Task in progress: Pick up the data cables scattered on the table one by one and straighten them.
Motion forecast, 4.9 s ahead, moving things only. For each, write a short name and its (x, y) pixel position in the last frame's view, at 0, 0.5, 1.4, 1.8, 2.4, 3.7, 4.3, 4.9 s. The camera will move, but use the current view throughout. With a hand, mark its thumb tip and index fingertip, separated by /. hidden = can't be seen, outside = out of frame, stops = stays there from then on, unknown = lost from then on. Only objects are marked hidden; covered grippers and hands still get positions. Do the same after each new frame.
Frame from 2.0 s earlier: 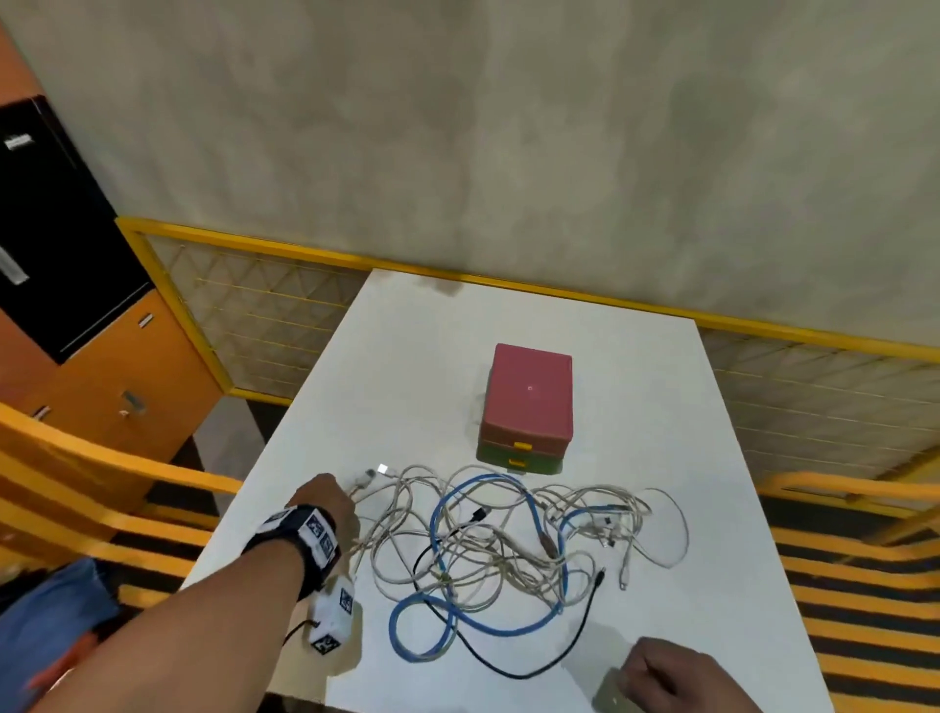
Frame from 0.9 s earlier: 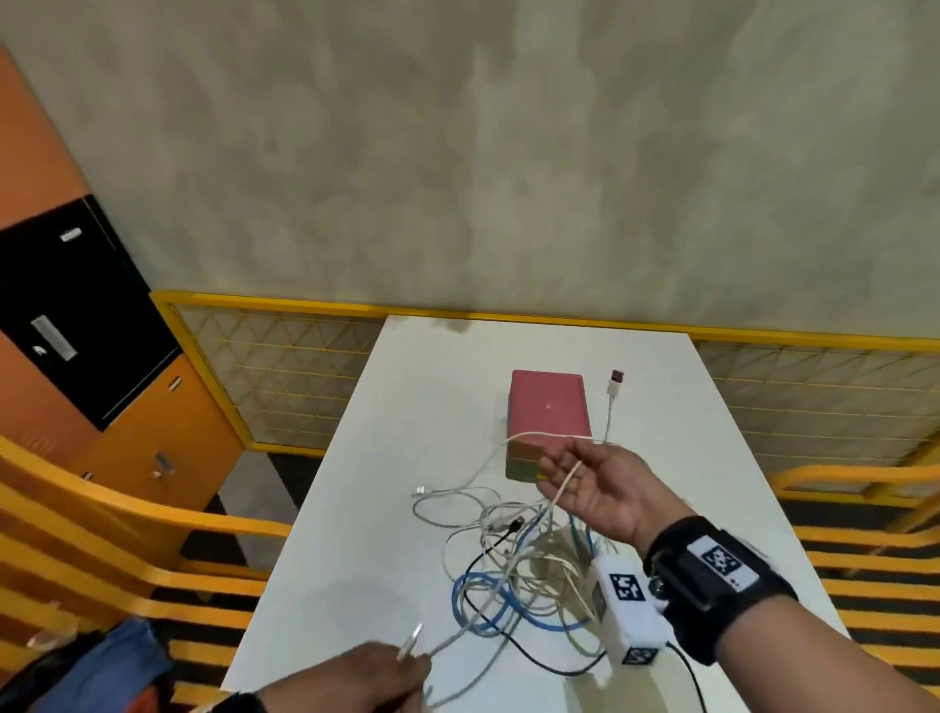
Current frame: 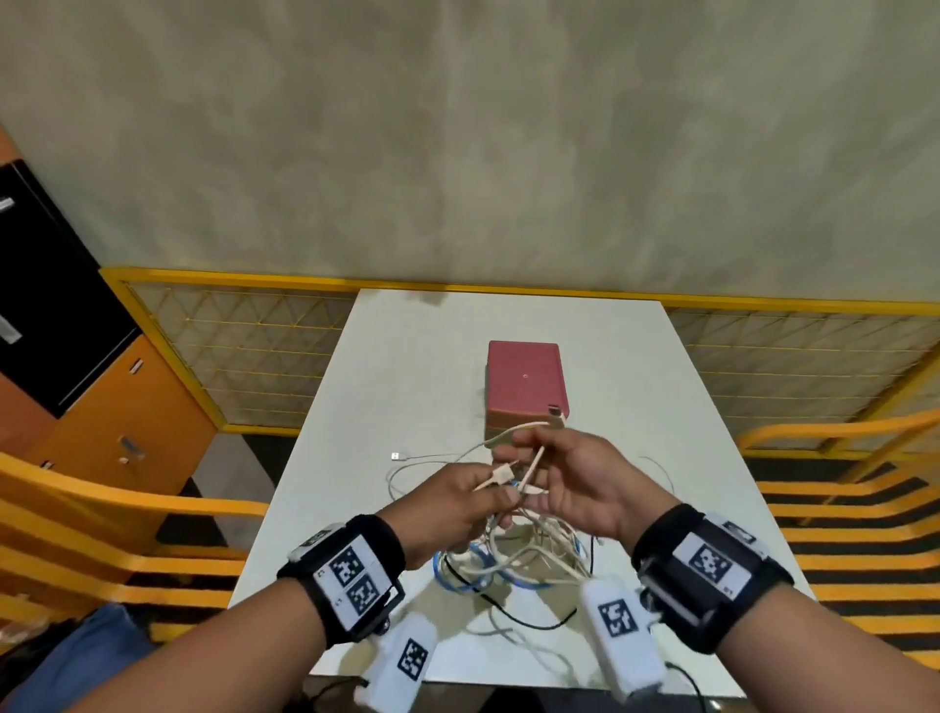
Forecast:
blue data cable: (477, 570) (477, 570) (477, 570) (477, 570) (519, 529) (536, 476) (502, 498) (463, 505)
white data cable: (514, 529) (481, 573) (513, 618) (443, 631) (442, 595) (548, 330) (458, 327) (397, 630)
left hand: (516, 491)/(512, 506) (434, 583)/(428, 604) (472, 706)/outside (426, 482)/(452, 508) (441, 473)/(473, 496) (575, 324)/(600, 338) (483, 328)/(518, 342) (438, 511)/(426, 553)
right hand: (524, 432)/(511, 438) (545, 462)/(540, 463) (529, 490)/(525, 492) (557, 698)/(532, 699) (555, 523)/(555, 534) (600, 321)/(592, 304) (559, 384)/(538, 410) (512, 395)/(496, 401)

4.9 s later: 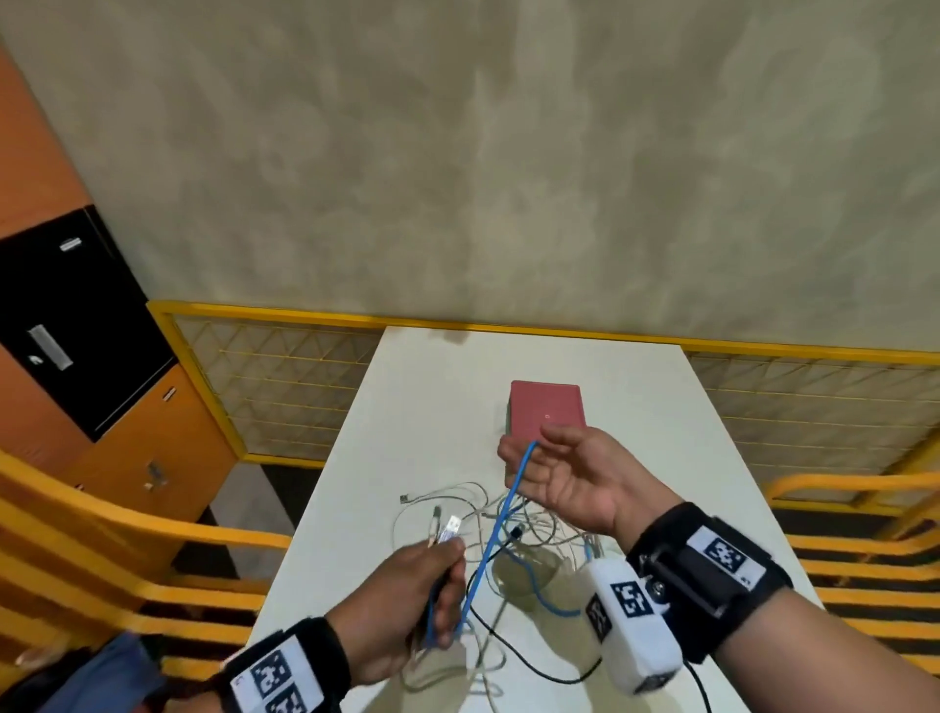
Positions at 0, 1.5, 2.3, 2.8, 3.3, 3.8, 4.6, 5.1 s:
blue data cable: (492, 544) (505, 574) (549, 601) (448, 641) (440, 526) (422, 412) (522, 472) (535, 514)
white data cable: (426, 669) (445, 625) (481, 693) (454, 649) (459, 590) hidden hidden hidden
white data cable: (448, 503) (448, 503) (448, 503) (448, 503) (448, 503) (445, 459) (547, 398) (572, 494)
left hand: (466, 549)/(454, 591) (454, 702)/(411, 698) (517, 667)/(502, 649) (471, 515)/(472, 537) (475, 490)/(480, 499) (436, 468)/(453, 496) (523, 418)/(551, 433) (513, 431)/(521, 474)
right hand: (538, 436)/(523, 441) (558, 470)/(546, 468) (551, 492)/(544, 498) (544, 697)/(529, 685) (501, 490)/(498, 501) (478, 489)/(475, 476) (546, 486)/(541, 467) (555, 525)/(547, 514)

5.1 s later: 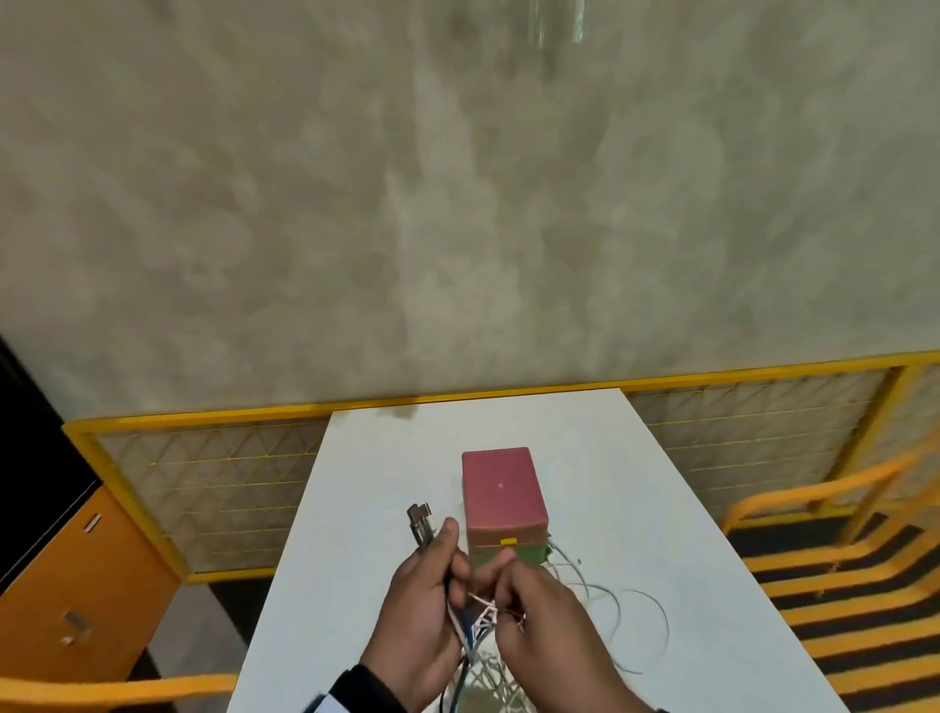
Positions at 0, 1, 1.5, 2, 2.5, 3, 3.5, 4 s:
blue data cable: (464, 632) (469, 626) (470, 624) outside outside outside outside outside
white data cable: (485, 615) (496, 682) outside outside outside outside (494, 705) outside
white data cable: hidden (558, 563) (547, 578) (534, 570) (534, 570) (528, 586) (509, 571) (520, 592)
left hand: (452, 524)/(464, 571) (435, 689)/outside (506, 640)/(496, 647) (440, 677)/(402, 695) outside (445, 647)/(433, 666) outside (473, 637)/(465, 648)
right hand: (509, 618)/(497, 610) (517, 562)/(505, 564) (495, 584)/(474, 593) (504, 590)/(491, 590) (507, 589)/(495, 590) (489, 615)/(486, 613) (501, 594)/(490, 589) (474, 617)/(466, 613)

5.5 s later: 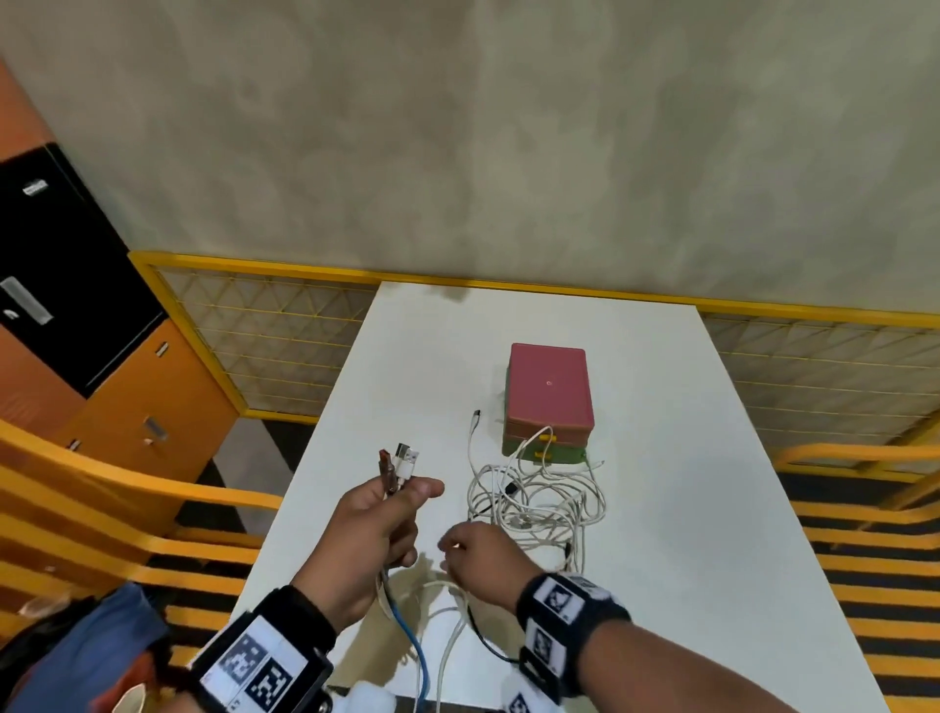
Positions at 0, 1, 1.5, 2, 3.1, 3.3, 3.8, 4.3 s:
blue data cable: (408, 632) (426, 587) (479, 569) (470, 591) (398, 624) (409, 612) (420, 604) (424, 593)
black data cable: (491, 644) (513, 579) outside (595, 647) outside (536, 689) (526, 481) (523, 407)
white data cable: (448, 625) (421, 593) (473, 568) (473, 552) (424, 657) (433, 644) (434, 604) (439, 593)
white data cable: (536, 507) (536, 507) (536, 507) (536, 507) (536, 507) (536, 507) (533, 525) (543, 538)
left hand: (420, 487)/(438, 494) (443, 475)/(461, 500) (486, 463)/(533, 507) (474, 424)/(486, 458) (431, 485)/(447, 520) (454, 484)/(474, 515) (451, 477)/(475, 505) (450, 472)/(473, 498)
right hand: (455, 550)/(445, 556) (522, 581)/(518, 591) (523, 512)/(512, 526) (551, 554)/(555, 555) (570, 592)/(554, 588) (578, 596)/(549, 598) (545, 526)/(543, 521) (567, 532)/(554, 529)

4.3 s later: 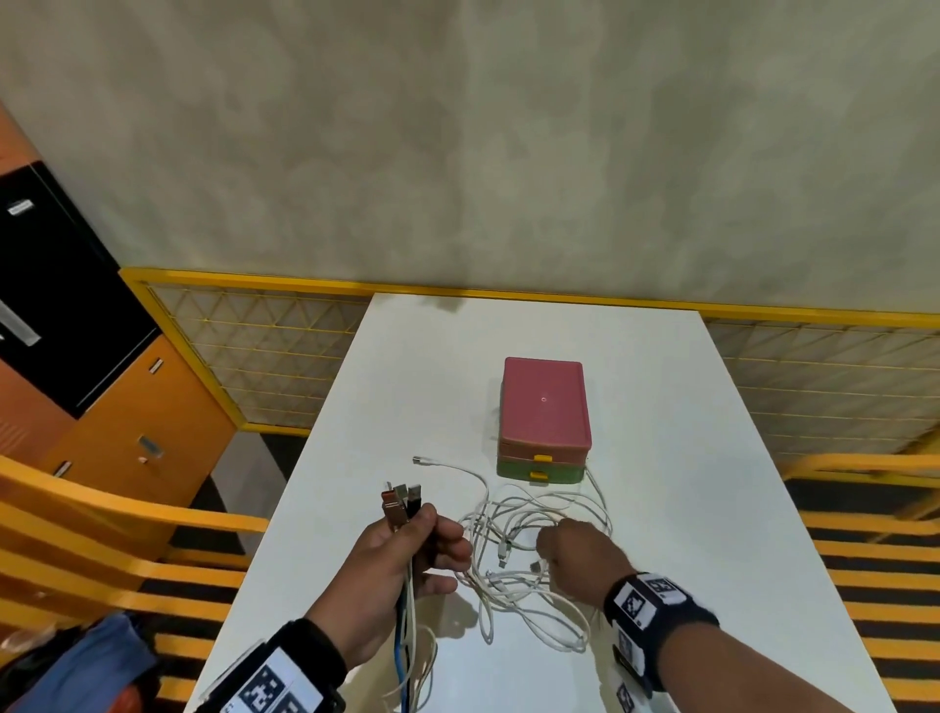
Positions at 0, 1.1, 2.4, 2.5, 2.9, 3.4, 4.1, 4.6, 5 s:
blue data cable: (401, 647) (456, 589) (385, 528) (437, 501) (470, 557) (365, 648) (452, 657) (432, 633) outside
black data cable: (420, 551) (472, 591) (426, 628) (422, 631) (422, 674) hidden hidden outside (373, 671)
white data cable: (536, 573) (524, 524) (558, 574) (532, 588) (508, 588) (545, 620) (541, 638) outside outside
white data cable: (551, 522) hidden hidden hidden hidden (609, 475) (608, 491) (649, 524) (649, 524)
left hand: (430, 509)/(457, 535) (510, 449)/(518, 454) (433, 504)/(398, 540) (503, 503)/(464, 512) (514, 588)/(492, 582) (441, 660)/(424, 672) outside/(475, 705) (477, 672)/(466, 671) (416, 534)/(439, 557)
right hand: (565, 560)/(551, 556) (534, 528)/(550, 525) (570, 474)/(560, 488) (545, 484)/(537, 498) (539, 487)/(525, 500) (567, 481)/(547, 482) (573, 492)/(553, 493) (535, 594)/(526, 607) (543, 608)/(543, 617)

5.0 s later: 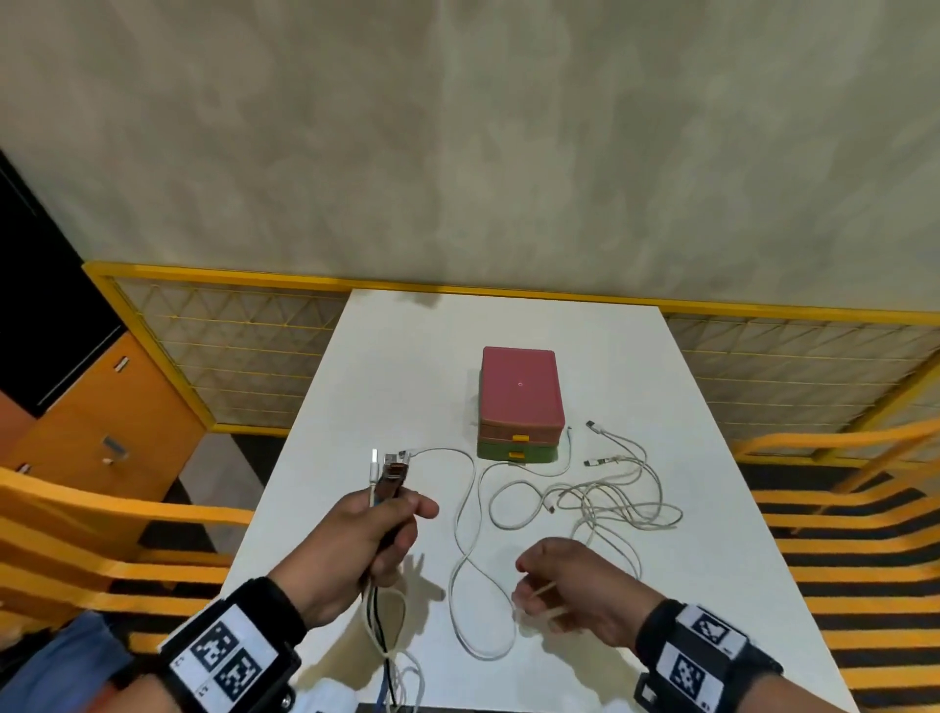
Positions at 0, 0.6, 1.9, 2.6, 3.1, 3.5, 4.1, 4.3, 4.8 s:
blue data cable: (385, 669) (374, 533) (444, 589) (421, 637) (449, 576) (467, 537) (476, 575) (479, 588) (487, 623)
black data cable: (376, 617) (371, 499) (446, 582) (422, 622) hidden hidden hidden hidden hidden
white data cable: (394, 647) (365, 509) (446, 540) (421, 592) hidden hidden hidden hidden hidden
white data cable: (470, 556) (440, 414) (472, 518) (413, 661) (492, 586) (497, 608) outside (588, 711) (580, 613)
left hand: (412, 496)/(433, 517) (373, 448)/(407, 481) (456, 423)/(439, 481) (443, 477)/(416, 541) (402, 596)/(363, 648) (508, 559)/(509, 545) outside/(415, 665) (416, 596)/(404, 590) (522, 665)/(518, 662)
right hand: (525, 564)/(525, 573) (456, 473)/(453, 444) (512, 514)/(522, 517) (451, 527)/(450, 570) (546, 467)/(536, 471) (504, 501)/(483, 513) (596, 460)/(584, 458) (562, 495)/(547, 496) (531, 485)/(519, 483)

